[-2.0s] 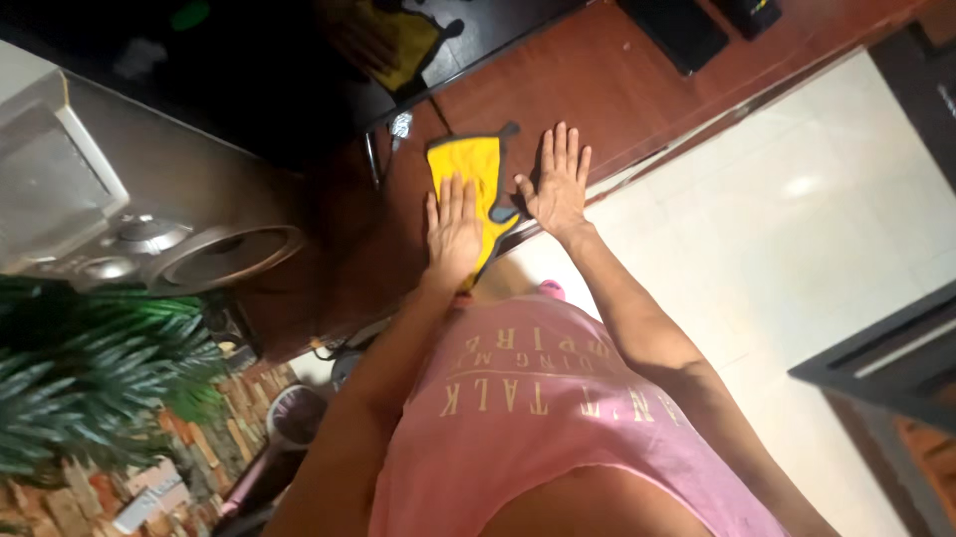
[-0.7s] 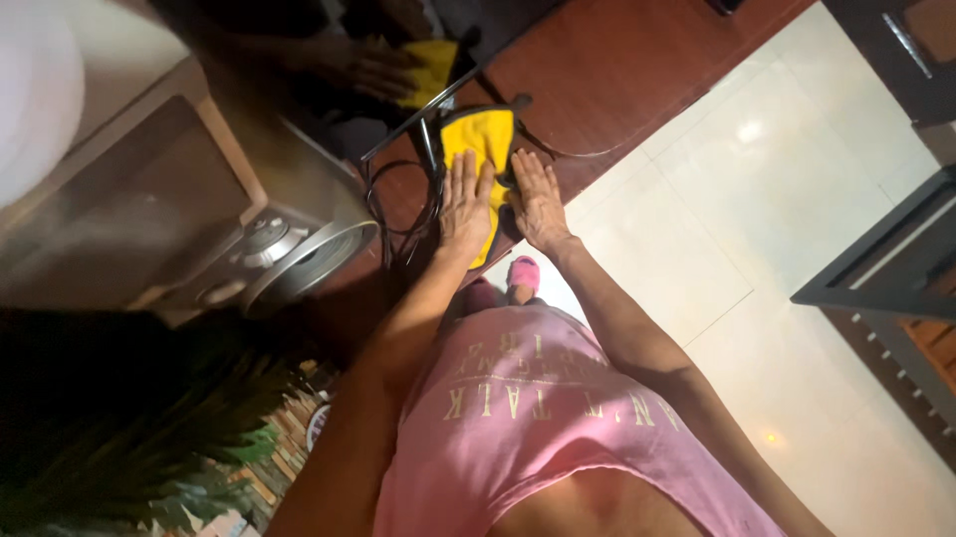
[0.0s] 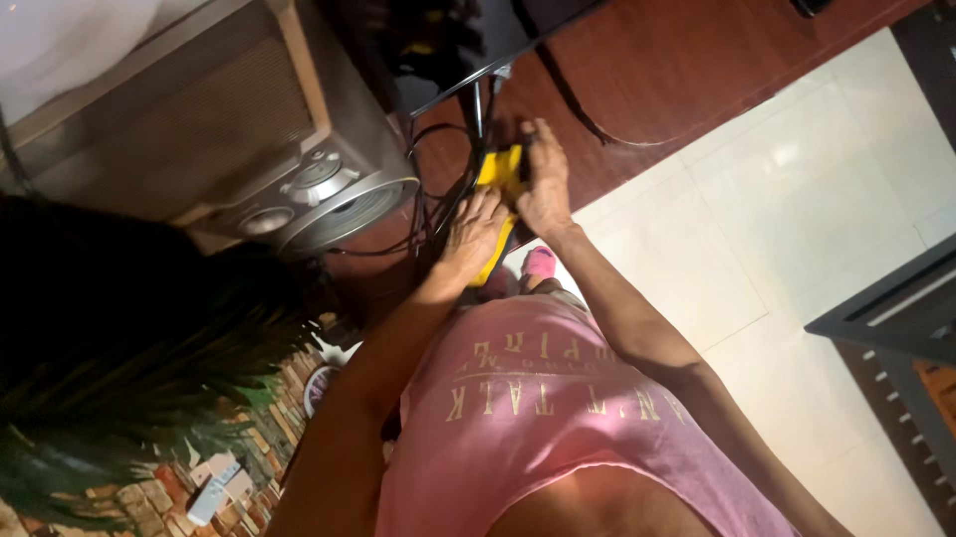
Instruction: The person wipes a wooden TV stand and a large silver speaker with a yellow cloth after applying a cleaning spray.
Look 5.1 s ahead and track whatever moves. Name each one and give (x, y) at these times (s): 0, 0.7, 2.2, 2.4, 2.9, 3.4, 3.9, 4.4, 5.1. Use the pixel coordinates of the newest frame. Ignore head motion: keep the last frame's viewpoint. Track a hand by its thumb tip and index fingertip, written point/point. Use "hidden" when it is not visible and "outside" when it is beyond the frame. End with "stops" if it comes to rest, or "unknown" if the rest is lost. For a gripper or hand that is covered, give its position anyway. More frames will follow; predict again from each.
yellow cloth with gray trim: (496, 201) (461, 239) (499, 237) (491, 230) (489, 227) (491, 219) (452, 129) (448, 116) (505, 206)
black power cord with plug: (445, 176) (440, 181) (459, 168) (454, 174) (463, 168) (473, 165) (474, 145) (485, 138) (474, 127)
left hand: (499, 222)/(502, 208) (460, 264)/(462, 232) (487, 255)/(486, 221) (480, 243)/(471, 214) (482, 259)/(485, 229) (480, 228)/(471, 208) (481, 147)/(464, 127) (470, 114)/(446, 83) (505, 239)/(516, 217)
right hand: (509, 181)/(529, 129) (469, 201)/(455, 190) (455, 199)/(416, 147) (455, 200)/(417, 148) (456, 194)/(422, 164) (454, 193)/(437, 166) (445, 175)/(435, 147) (462, 162)/(453, 132) (461, 119)/(457, 103)

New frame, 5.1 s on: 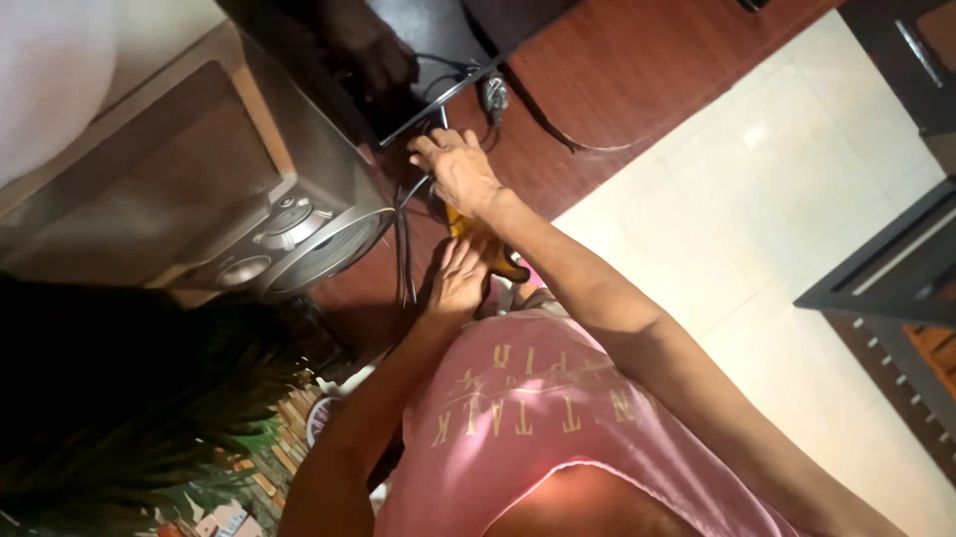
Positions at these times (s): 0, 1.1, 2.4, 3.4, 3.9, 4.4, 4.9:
yellow cloth with gray trim: (478, 239) (621, 175) (513, 163) (505, 187) (473, 95) (450, 127) (481, 65)
black power cord with plug: (433, 173) (435, 203) stops
left hand: (483, 271)/(491, 248) (602, 197)/(609, 164) (521, 159)/(514, 130) (503, 203)/(509, 187) (468, 103)/(468, 95) (453, 105)/(449, 105) (482, 44)/(478, 35)
right hand: (420, 164)/(414, 149) (585, 179)/(588, 140) (534, 199)/(552, 153) (540, 207)/(539, 157) (508, 196)/(514, 153) (517, 193)/(518, 155) (523, 197)/(524, 159)

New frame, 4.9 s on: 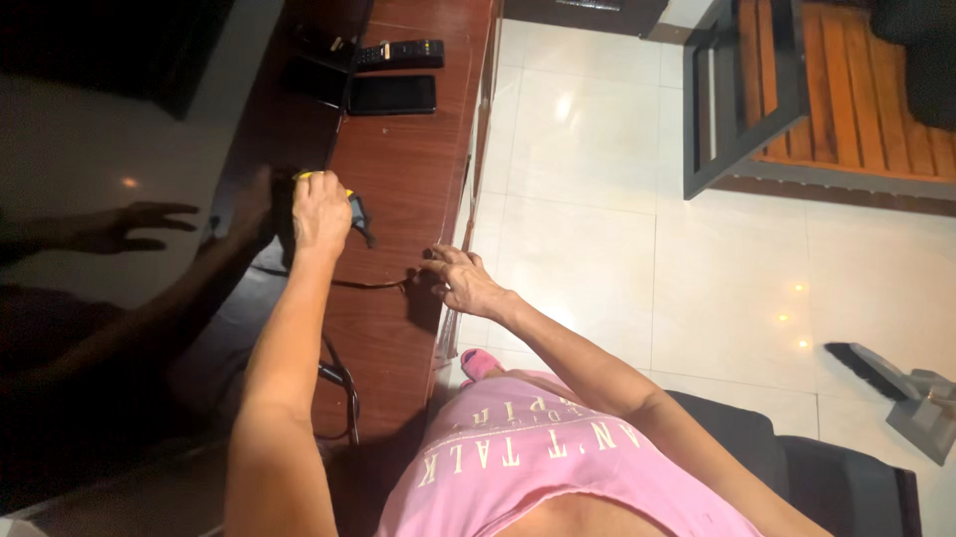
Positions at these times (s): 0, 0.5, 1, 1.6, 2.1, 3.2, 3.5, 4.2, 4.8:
yellow cloth with gray trim: (350, 209) (355, 200) (331, 225) (302, 247) (298, 234) (328, 190) (362, 166) (366, 174) (351, 197)
left hand: (341, 195)/(335, 189) (359, 221)/(352, 198) (341, 247)/(333, 230) (309, 274)/(294, 239) (297, 257)/(288, 216) (332, 221)/(327, 183) (377, 180)/(374, 144) (382, 181)/(370, 147) (370, 223)/(349, 186)
right hand: (437, 294)/(422, 262) (415, 282)/(401, 250) (372, 258)/(363, 221) (325, 241)/(310, 231) (329, 194)/(311, 203) (374, 194)/(352, 199) (379, 203)/(358, 211) (383, 196)/(356, 206) (388, 190)/(355, 201)

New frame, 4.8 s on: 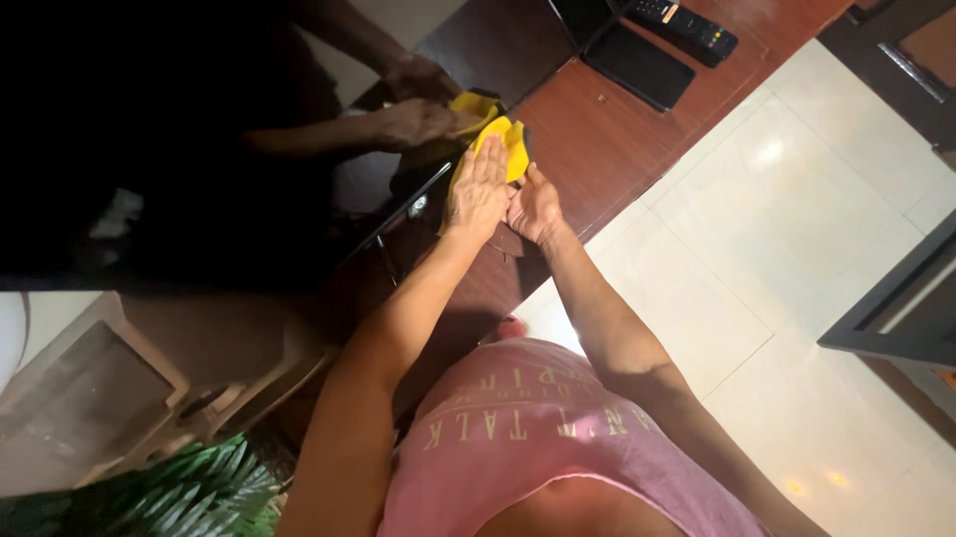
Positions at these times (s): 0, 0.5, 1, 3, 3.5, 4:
yellow cloth with gray trim: (497, 155) (479, 173) (458, 183) hidden hidden (222, 80)
left hand: (503, 187)/(500, 144) (477, 203)/(476, 166) (452, 210)/(451, 178) unknown
right hand: (532, 161)/(497, 160) (538, 161)/(500, 158) (557, 141)/(519, 138) outside/(337, 35) unknown

